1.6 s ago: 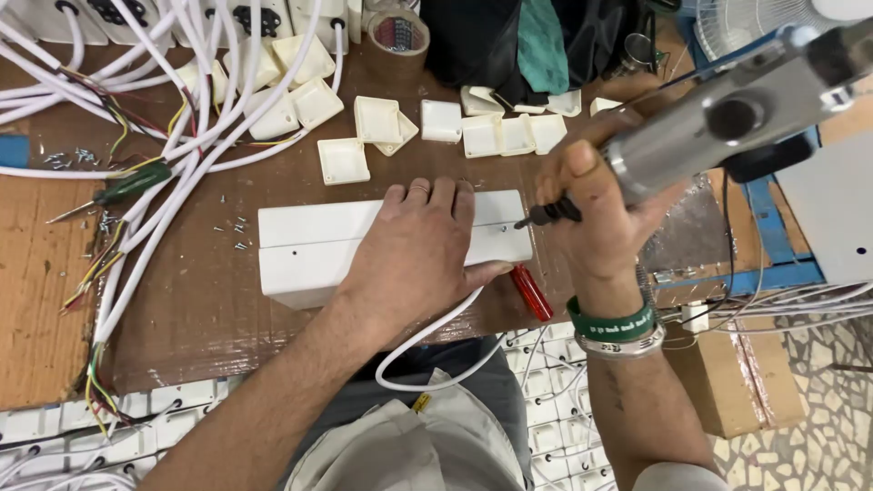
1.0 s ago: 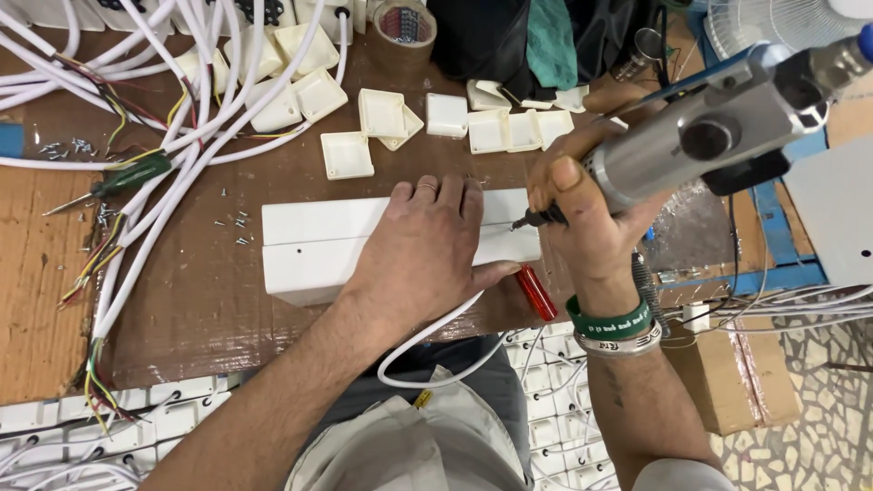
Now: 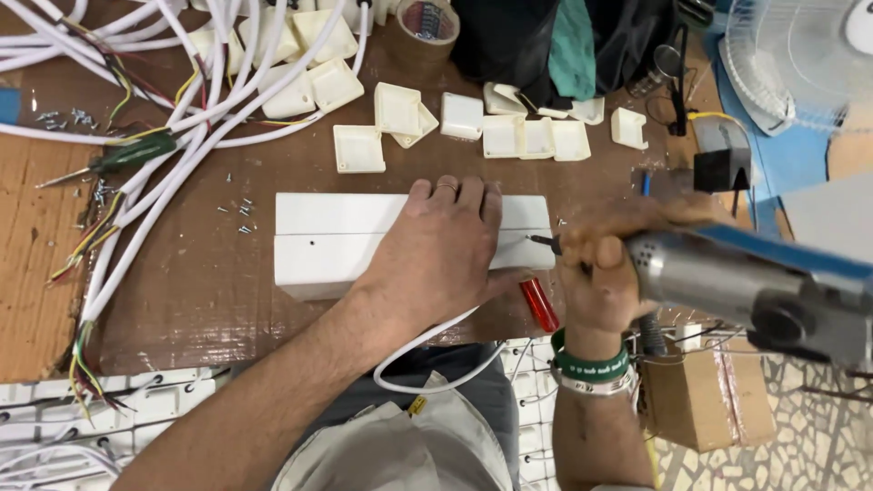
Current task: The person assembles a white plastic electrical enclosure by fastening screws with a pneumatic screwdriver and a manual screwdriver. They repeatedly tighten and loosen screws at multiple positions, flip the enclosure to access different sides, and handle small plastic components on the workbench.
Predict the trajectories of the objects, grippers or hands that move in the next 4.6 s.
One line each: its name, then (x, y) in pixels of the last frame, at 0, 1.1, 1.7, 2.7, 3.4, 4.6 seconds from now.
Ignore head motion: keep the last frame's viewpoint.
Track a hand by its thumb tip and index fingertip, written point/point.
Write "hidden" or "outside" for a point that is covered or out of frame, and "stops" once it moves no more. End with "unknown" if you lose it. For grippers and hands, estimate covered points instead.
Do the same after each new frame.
silver pneumatic screwdriver: (709, 282) (639, 215) (628, 213) (590, 165) (583, 160) (760, 218)
left hand: (528, 272)/(482, 183) (532, 247)/(477, 197) (531, 251)/(472, 223) (535, 239)/(476, 215) (531, 243)/(477, 207) (533, 256)/(480, 187)
right hand: (598, 234)/(684, 197) (566, 227)/(608, 228) (599, 223)/(606, 221) (574, 190)/(573, 116) (570, 186)/(562, 116) (830, 196)/(818, 181)

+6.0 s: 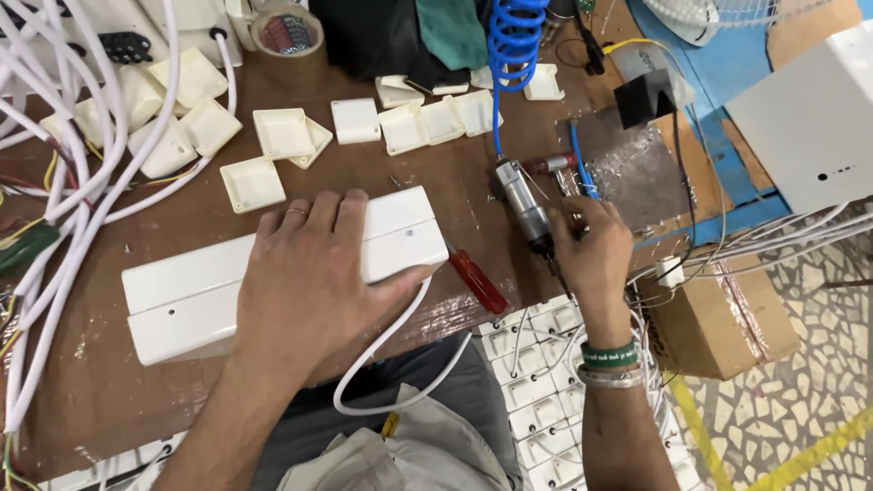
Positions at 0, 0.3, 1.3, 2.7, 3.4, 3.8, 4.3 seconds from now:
red-handled screwdriver: (462, 265) (462, 266) (421, 201) (282, 172) (439, 155) (484, 143) (442, 185)
left hand: (431, 269)/(346, 199) (430, 270)/(346, 199) (400, 276)/(392, 233) (399, 261)/(392, 215) (408, 266)/(399, 200) (411, 263)/(401, 196) (396, 231)/(403, 222)
right hand: (555, 218)/(564, 204) (459, 295)/(466, 247) (591, 184)/(524, 155) (361, 166)/(380, 63) (557, 99)/(626, 102) (564, 58)/(590, 132) (536, 120)/(605, 169)

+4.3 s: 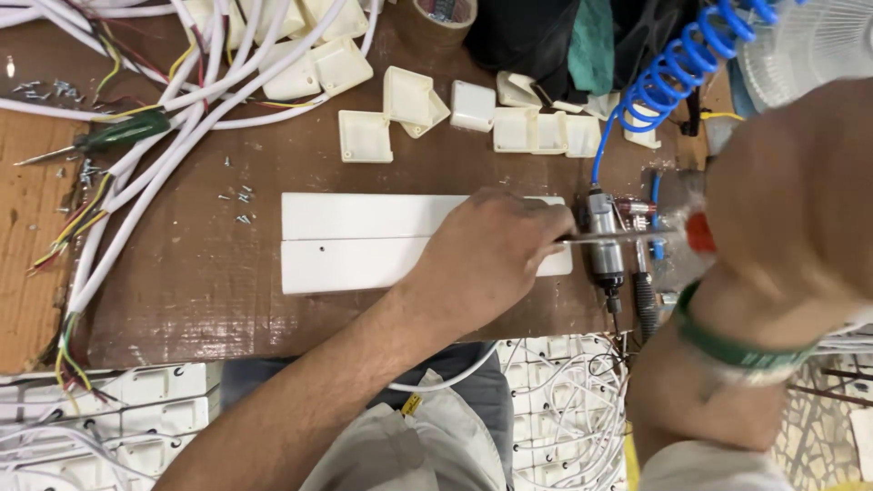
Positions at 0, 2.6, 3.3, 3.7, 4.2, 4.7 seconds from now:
white plastic enclosure with cable: (426, 241) (420, 241) (440, 259) (438, 261) (423, 249) (436, 247)
red-handled screwdriver: (703, 232) hidden hidden (773, 183) (651, 248) (523, 225)
left hand: (542, 239)/(551, 233) (565, 230)/(566, 222) (577, 247)/(587, 227) (554, 258)/(570, 220) (535, 246)/(524, 236) (544, 242)/(535, 238)

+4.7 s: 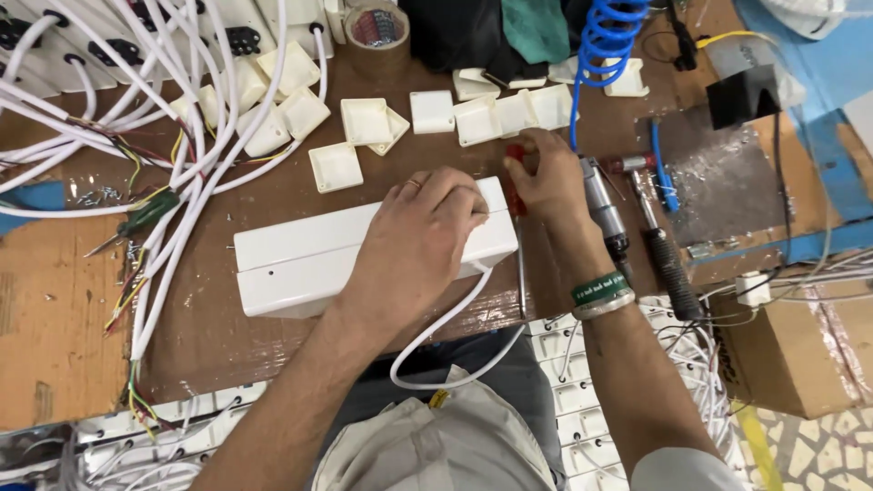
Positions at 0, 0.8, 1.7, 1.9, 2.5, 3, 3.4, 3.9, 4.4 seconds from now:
white plastic enclosure with cable: (377, 247) (419, 241) (391, 248) (383, 246) (397, 252) (393, 248) (396, 245) (394, 245) (389, 251)
red-handled screwdriver: (517, 205) (515, 162) stops
red-headed mallet with black grip: (653, 228) (653, 228) (653, 228) (653, 228) (653, 228) (653, 228) (653, 228) (653, 228) (724, 231)
left hand: (481, 217)/(472, 216) (379, 206)/(375, 180) (483, 268)/(420, 192) (473, 267)/(415, 195) (235, 242)/(280, 230) (503, 262)/(441, 182) (513, 260)/(456, 187) (515, 257)/(455, 180) (511, 253)/(447, 183)
right hand: (505, 164)/(523, 134) (550, 239)/(550, 221) (559, 200)/(535, 168) (545, 191)/(495, 173) (545, 178)/(494, 187) (543, 174)/(495, 178) (539, 180)/(497, 180) (586, 196)/(584, 182) (686, 265)/(663, 272)

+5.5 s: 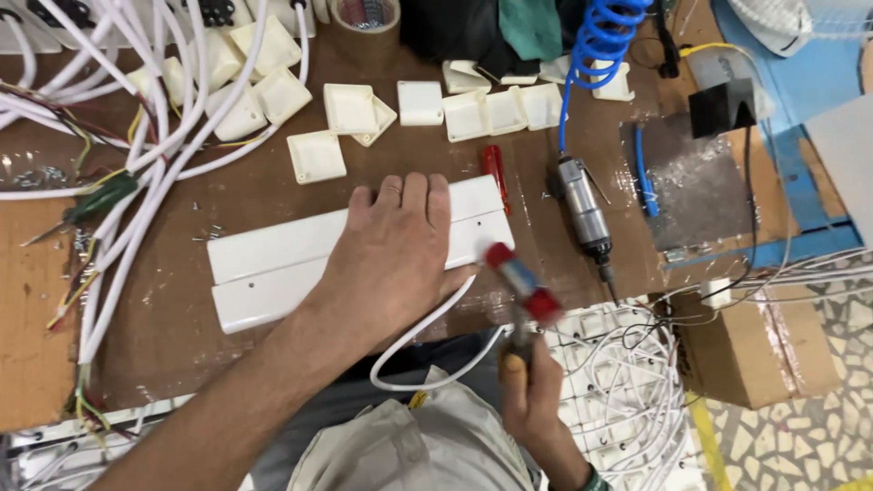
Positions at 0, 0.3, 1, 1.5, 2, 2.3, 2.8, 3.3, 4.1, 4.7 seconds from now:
white plastic enclosure with cable: (360, 254) (359, 245) (372, 235) (366, 226) (359, 239) (334, 260) (351, 249) (369, 244) (369, 238) (368, 234)
red-headed mallet with black grip: (518, 341) (576, 299) (149, 247) outside outside (391, 133) (346, 385) (359, 394) (491, 335) (506, 326)
left hand: (469, 266)/(428, 175) (476, 258)/(432, 181) (479, 253)/(425, 188) (476, 245)/(417, 183) (470, 256)/(408, 179) (157, 255)/(203, 204) (133, 251)/(227, 217) (179, 247)/(238, 211) (383, 247)/(336, 185) (467, 254)/(393, 180)
right hand: (511, 351)/(505, 345) (547, 316)/(544, 316) (284, 195)/(207, 143) (98, 171)/(43, 135) (197, 160)/(124, 110) (450, 154)/(454, 88) (367, 387)/(365, 381) (376, 394)/(371, 386) (476, 335)/(466, 357) (490, 332)/(478, 349)

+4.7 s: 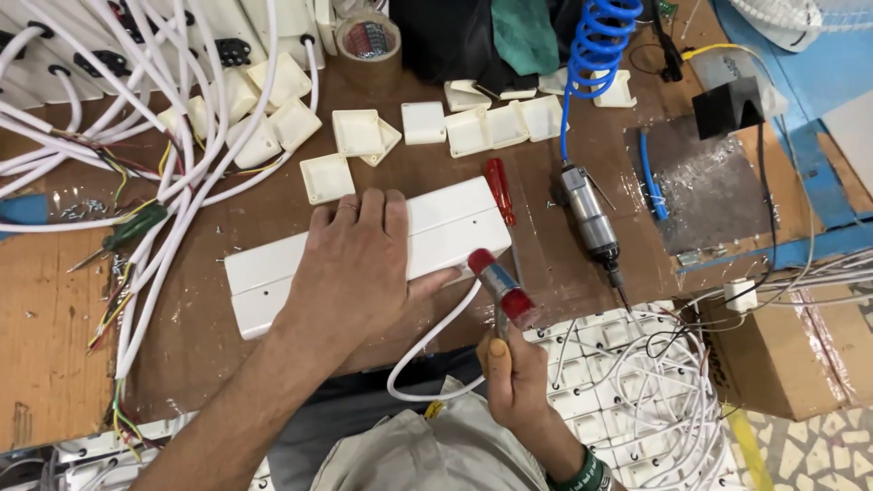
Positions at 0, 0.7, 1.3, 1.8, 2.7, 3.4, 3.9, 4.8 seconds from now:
white plastic enclosure with cable: (368, 256) (366, 257) (359, 256) (348, 259) (357, 258) (354, 257) (355, 258) (335, 261)
silver pneumatic screwdriver: (589, 214) (589, 214) (589, 214) (589, 214) (590, 209) (614, 191) stops
red-headed mallet with black grip: (501, 334) (511, 325) (570, 272) (580, 279) stops
left hand: (462, 269)/(389, 205) (458, 268)/(386, 204) (459, 267)/(385, 199) (451, 266)/(384, 199) (457, 267)/(389, 199) (463, 267)/(388, 197) (457, 266)/(388, 199) (430, 280)/(371, 206)
right hand: (494, 343)/(485, 361) (503, 335)/(492, 354) (564, 285)/(581, 264) (575, 278)/(584, 266) (583, 225)/(595, 184) (550, 256)/(558, 231) (571, 209)/(566, 196) (677, 252)/(678, 240)

